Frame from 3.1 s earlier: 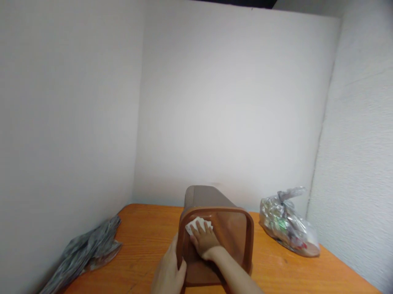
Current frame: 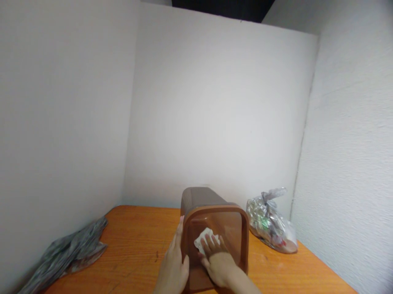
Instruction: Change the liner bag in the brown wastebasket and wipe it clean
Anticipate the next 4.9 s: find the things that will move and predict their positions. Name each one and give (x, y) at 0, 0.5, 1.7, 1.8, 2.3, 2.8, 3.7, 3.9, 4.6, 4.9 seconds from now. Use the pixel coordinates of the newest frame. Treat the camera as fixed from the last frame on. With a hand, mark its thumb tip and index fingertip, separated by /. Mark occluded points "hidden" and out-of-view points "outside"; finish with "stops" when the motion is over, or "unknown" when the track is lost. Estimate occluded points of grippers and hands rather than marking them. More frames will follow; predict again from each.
brown translucent wastebasket: (214, 240) (214, 238) (208, 237) (207, 238) (208, 237) (209, 234) (209, 237) stops
white cleaning wipe: (206, 240) (215, 277) (187, 237) (187, 232) (205, 234) (216, 273) (191, 270) (190, 251) (200, 230) (210, 259)
left hand: (180, 256)/(182, 221) (179, 238)/(193, 207) (174, 254)/(175, 230) (174, 255)/(175, 229) (172, 256)/(173, 225) (172, 242)/(186, 208) (184, 241)/(179, 212) (181, 244)/(179, 212) (178, 246)/(180, 213) (178, 248)/(179, 212)
right hand: (199, 260)/(198, 249) outside/(205, 278) (183, 254)/(180, 239) (183, 249)/(182, 236) (195, 247)/(200, 234) outside/(207, 271) outside/(182, 273) (188, 272)/(181, 257) (195, 244)/(192, 234) (206, 284)/(204, 260)

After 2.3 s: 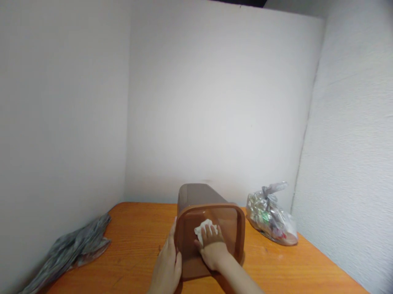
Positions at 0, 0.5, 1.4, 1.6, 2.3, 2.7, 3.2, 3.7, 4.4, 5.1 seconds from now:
brown translucent wastebasket: (209, 232) (209, 229) (209, 232) (209, 229) (209, 233) (209, 232) (209, 230) (209, 232) (210, 231) (211, 206)
white cleaning wipe: (206, 229) (217, 266) (192, 263) (191, 246) (202, 225) (211, 253) (197, 265) (209, 266) (246, 256) (197, 201)
left hand: (174, 250)/(174, 221) (173, 237)/(186, 204) (185, 236)/(179, 208) (182, 239)/(180, 208) (179, 241)/(181, 209) (179, 243)/(180, 209) (179, 241)/(180, 207) (180, 239)/(180, 208) (191, 233)/(177, 204) (188, 209)/(198, 191)
right hand: (196, 241)/(201, 229) outside/(208, 264) (187, 290)/(183, 266) (189, 265)/(182, 251) (197, 239)/(193, 229) (207, 276)/(205, 254) (199, 288)/(190, 262) (217, 284)/(203, 266) (253, 273)/(242, 250) (201, 206)/(198, 194)

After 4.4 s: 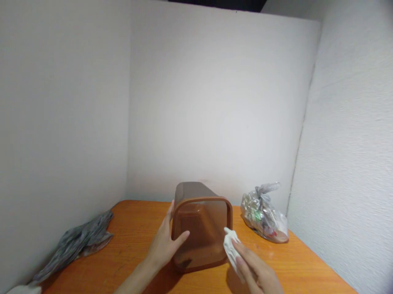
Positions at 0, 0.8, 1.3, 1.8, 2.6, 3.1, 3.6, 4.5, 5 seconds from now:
brown translucent wastebasket: (201, 227) (207, 193) (202, 186) (191, 194) (193, 199) (187, 195) (181, 180) (191, 190) (189, 190)
white cleaning wipe: (233, 249) (190, 200) (224, 214) (218, 204) (205, 187) (216, 199) (195, 220) (213, 224) hidden
left hand: (184, 228)/(173, 202) (182, 207)/(192, 190) (176, 207)/(187, 189) (167, 206)/(169, 193) (183, 186)/(184, 190) (174, 175)/(170, 179) (161, 174)/(158, 181) (164, 171)/(168, 186) (109, 188)/(111, 195)
right hand: (238, 264)/(230, 244) (193, 204)/(192, 193) (225, 220)/(221, 217) unknown

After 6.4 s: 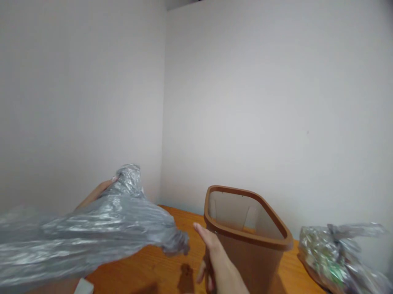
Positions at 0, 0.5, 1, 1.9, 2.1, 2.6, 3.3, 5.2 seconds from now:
empty gray plastic liner bag: (128, 219) (136, 168) (232, 209) (258, 222) (262, 233) (281, 228) (259, 222) (244, 218)
right hand: outside/(194, 228) (227, 205)/(234, 203) (257, 188)/(254, 190) (322, 203)/(334, 206) (332, 198)/(322, 191) (289, 227)/(277, 230) (364, 266)/(355, 255) (265, 195)/(264, 194)

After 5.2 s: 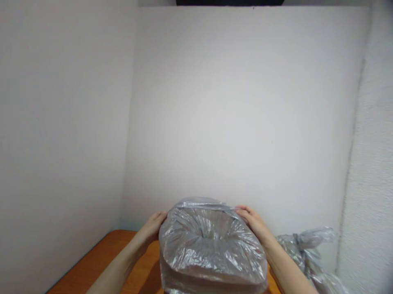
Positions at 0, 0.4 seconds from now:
left hand: (172, 209)/(170, 218) (177, 203)/(172, 208)

